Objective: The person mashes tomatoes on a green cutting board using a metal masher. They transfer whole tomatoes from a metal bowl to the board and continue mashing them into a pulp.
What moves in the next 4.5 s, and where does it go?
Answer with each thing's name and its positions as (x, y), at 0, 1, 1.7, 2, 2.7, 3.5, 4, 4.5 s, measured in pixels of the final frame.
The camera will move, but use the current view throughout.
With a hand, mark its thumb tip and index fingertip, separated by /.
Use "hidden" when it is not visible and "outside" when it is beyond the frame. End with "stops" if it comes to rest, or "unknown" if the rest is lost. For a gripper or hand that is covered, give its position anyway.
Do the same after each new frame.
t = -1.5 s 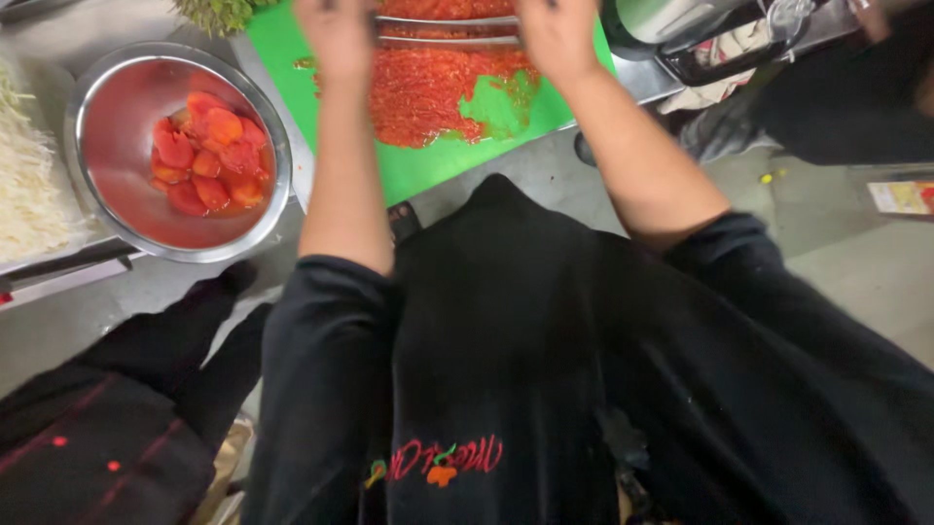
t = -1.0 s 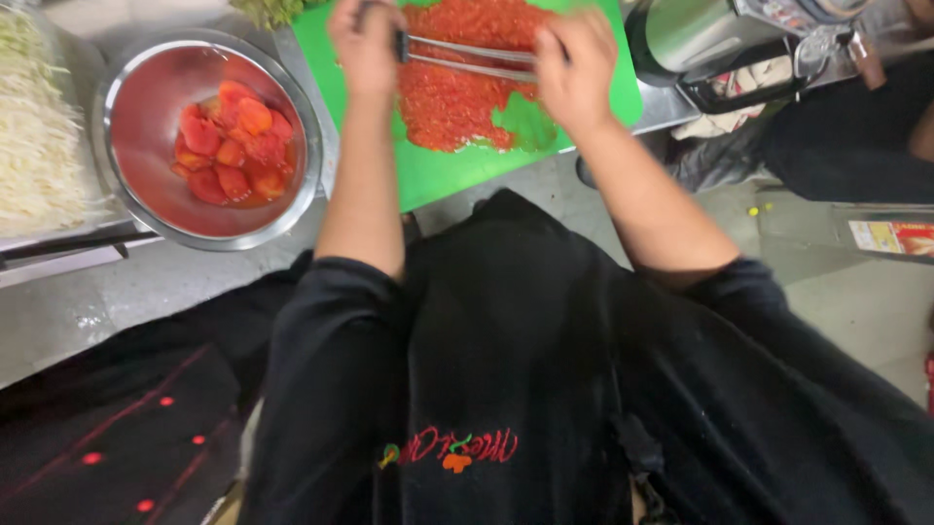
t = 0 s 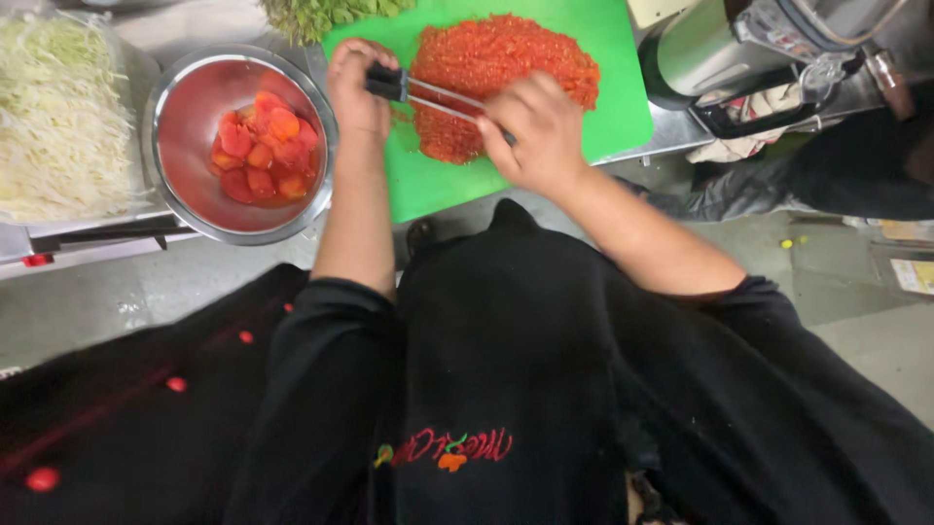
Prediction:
double-bladed metal chopper with black handles: (445, 101) (447, 136) (627, 90) (538, 122) (635, 56) (583, 117) stops
pile of tomato pulp: (489, 76) (489, 76) (489, 76) (498, 123) (467, 126) stops
left hand: (371, 54)/(372, 52) (373, 84)/(373, 82) (361, 195)/(366, 197) (386, 223)/(391, 224) (371, 222)/(377, 226) (350, 304)/(343, 307) (313, 272)/(309, 273) (337, 337)/(334, 341)
right hand: (504, 131)/(516, 129) (495, 155)/(506, 142) (643, 150)/(652, 148) (596, 165)/(607, 163) (582, 196)/(596, 151) (442, 187)/(455, 127) (326, 193)/(280, 133) (334, 174)/(303, 156)

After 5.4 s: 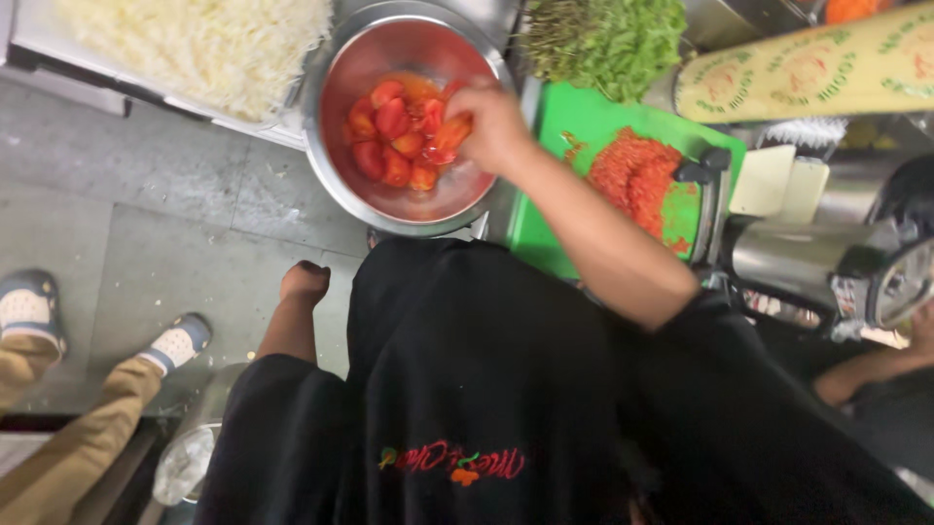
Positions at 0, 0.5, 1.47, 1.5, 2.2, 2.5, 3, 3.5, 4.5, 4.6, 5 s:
handful of peeled tomatoes: (454, 124) (532, 127) (626, 140) stops
handful of peeled tomatoes: hidden hidden (356, 80) (353, 83) (388, 117) (511, 137) (704, 148) (666, 144) stops
handful of peeled tomatoes: hidden hidden hidden hidden hidden hidden hidden (401, 116) (376, 200) (378, 186) (549, 90)
left hand: (328, 268)/(318, 275) (348, 265)/(337, 266) (318, 188)/(325, 192) (320, 186)/(327, 188) (321, 198)/(325, 205) (290, 243)/(322, 243) (346, 282)/(329, 299) (324, 290)/(318, 298) (297, 218)/(327, 213) (309, 214)/(341, 209) (296, 237)/(326, 241)
right hand: (454, 132)/(451, 116) (521, 158)/(526, 126) (373, 168)/(323, 76) (371, 170)/(320, 80) (390, 139)/(378, 125) (490, 164)/(490, 145) (654, 142)/(677, 121) (402, 184)/(372, 112) (386, 210)/(366, 213) (383, 206)/(356, 198) (516, 126)/(515, 88)

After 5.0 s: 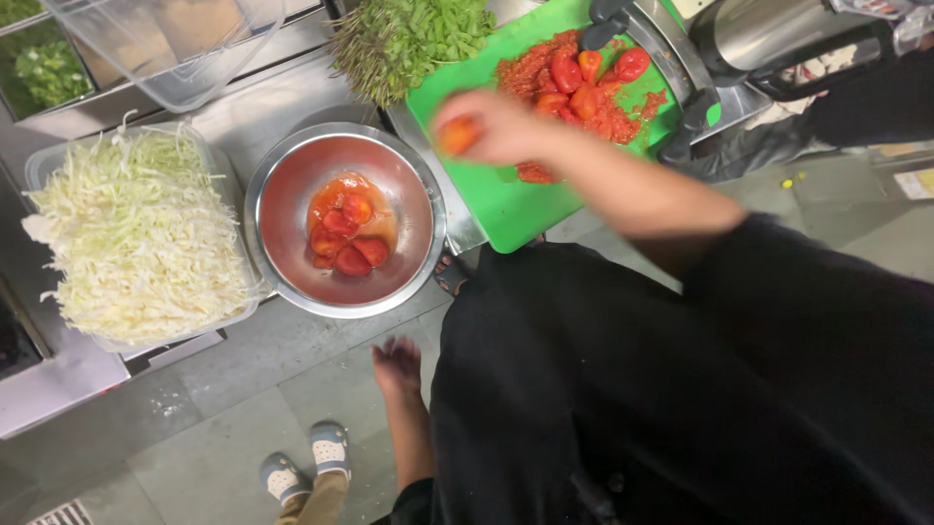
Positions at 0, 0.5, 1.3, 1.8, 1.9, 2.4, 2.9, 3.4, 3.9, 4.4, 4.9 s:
handful of peeled tomatoes: (460, 128) (589, 101) (589, 101) (589, 101) (589, 101) (589, 101) (589, 101) hidden hidden hidden hidden
handful of peeled tomatoes: hidden hidden (378, 268) (380, 289) (379, 282) (498, 114) (489, 119) stops
handful of peeled tomatoes: hidden hidden (328, 258) (328, 258) (328, 258) (328, 258) (318, 254) (367, 287) (372, 280) (400, 175) (536, 88)
left hand: (366, 342)/(391, 330) (396, 362)/(411, 376) (354, 304)/(368, 298) (351, 315)/(361, 305) (351, 315)/(363, 307) (338, 328)/(352, 319) (345, 307)/(352, 305) (340, 304)/(351, 303) (338, 323)/(344, 321) (320, 343)/(341, 319) (375, 359)/(396, 352)
right hand: (463, 161)/(440, 133) (570, 17)/outside (381, 283)/(380, 268) (396, 304)/(374, 296) (394, 294)/(375, 293) (502, 146)/(488, 101) (339, 286)/(301, 253) (376, 304)/(374, 284) (392, 289)/(377, 288) (422, 188)/(405, 179) (547, 108)/(525, 81)

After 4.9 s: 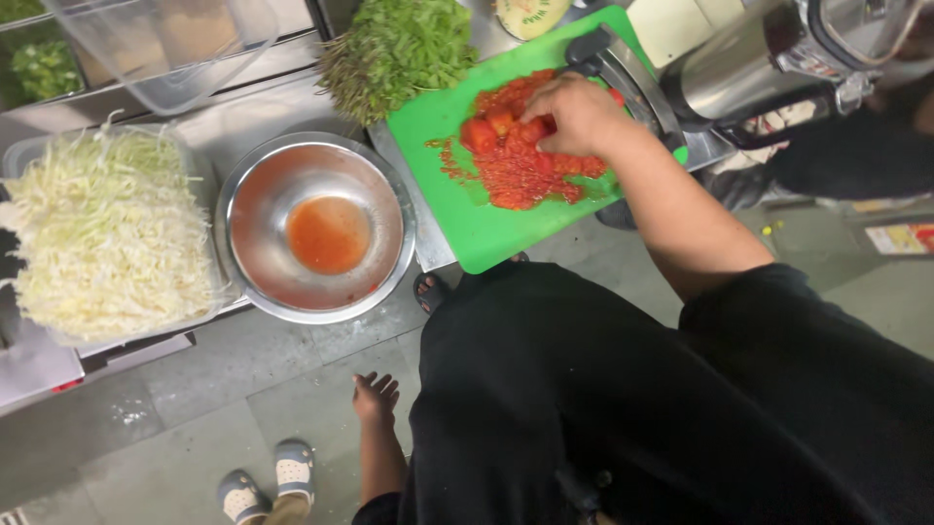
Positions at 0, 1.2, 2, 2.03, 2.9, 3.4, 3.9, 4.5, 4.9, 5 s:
double-bladed metal chopper with black handles: (639, 90) (665, 107) (632, 155) (628, 159) (533, 89) (527, 97) (518, 91) (491, 95) (537, 83) (497, 95)
handful of peeled tomatoes: (537, 128) (543, 104) hidden hidden hidden hidden hidden hidden hidden hidden
left hand: (352, 374)/(375, 370) (450, 320)/(438, 325) (523, 150)/(492, 89) (517, 147)/(497, 100) (446, 53)/(454, 51) (456, 71)/(458, 63) (435, 57)/(442, 56) (387, 60)/(397, 57) (467, 46)/(469, 41) (397, 59)/(407, 59)
right hand: (546, 149)/(527, 121) (630, 206)/(626, 188) (702, 187)/(711, 180) (700, 188)/(709, 181) (610, 19)/(600, 23) (594, 27)/(599, 33) (589, 17)/(598, 26) (539, 42)/(556, 42) (612, 19)/(617, 33) (548, 34)/(567, 39)

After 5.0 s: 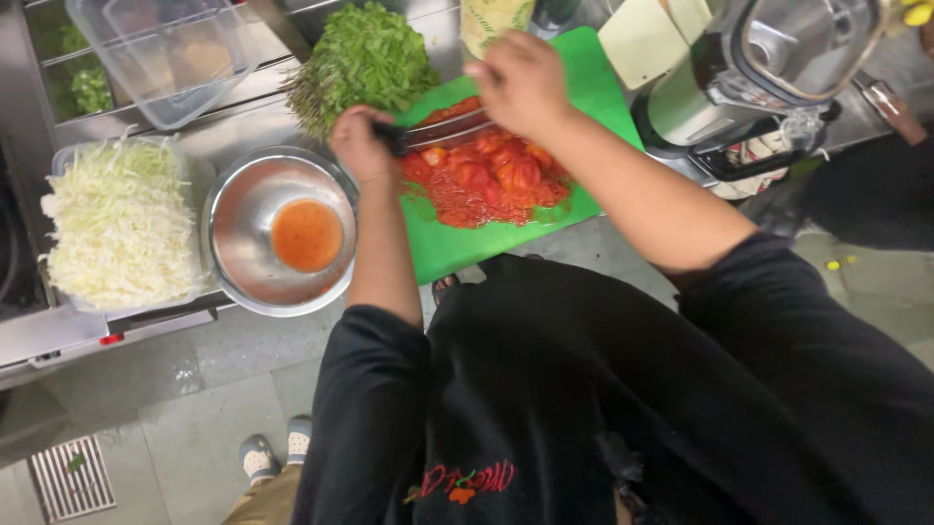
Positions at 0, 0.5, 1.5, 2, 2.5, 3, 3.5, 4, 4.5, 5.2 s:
double-bladed metal chopper with black handles: (450, 128) (460, 116) (473, 132) (507, 170) (504, 176) (501, 182) (490, 173) (503, 175) (487, 153) (465, 144)
left hand: (363, 103)/(371, 102) (381, 82)/(385, 73) (395, 103)/(402, 101) (463, 149)/(450, 141) (530, 149)/(528, 149) (477, 132)/(470, 126) (411, 137)/(411, 137) (422, 147)/(424, 149) (393, 134)/(392, 134) (393, 152)/(394, 160)
right hand: (486, 73)/(503, 76) (512, 61)/(525, 63) (521, 84)/(533, 86) (554, 151)/(548, 128) (536, 187)/(539, 182) (549, 162)/(556, 153) (543, 147)/(551, 137) (564, 146)/(574, 138) (536, 119)/(542, 122) (521, 111)/(527, 114)

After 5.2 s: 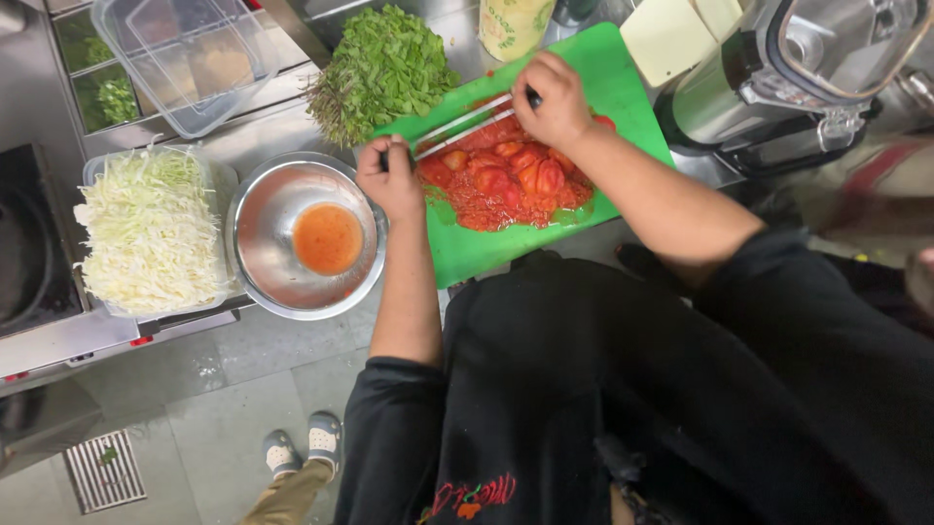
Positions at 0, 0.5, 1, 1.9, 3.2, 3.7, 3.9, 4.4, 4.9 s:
double-bladed metal chopper with black handles: (464, 125) (462, 123) (532, 117) (564, 155) (508, 155) (495, 170) (496, 176) (533, 139) (511, 147)
left hand: (396, 140)/(397, 147) (398, 131)/(396, 139) (458, 119)/(453, 114) (493, 127)/(493, 120) (437, 145)/(435, 141) (422, 170)/(419, 168) (429, 180)/(424, 177) (467, 125)/(464, 118) (454, 135)/(448, 133)
right hand: (517, 86)/(523, 88) (516, 76)/(521, 77) (604, 104)/(609, 96) (633, 132)/(644, 136) (558, 126)/(566, 125) (539, 136)/(551, 140) (547, 142)/(556, 150) (595, 99)/(587, 95) (577, 106)/(573, 112)

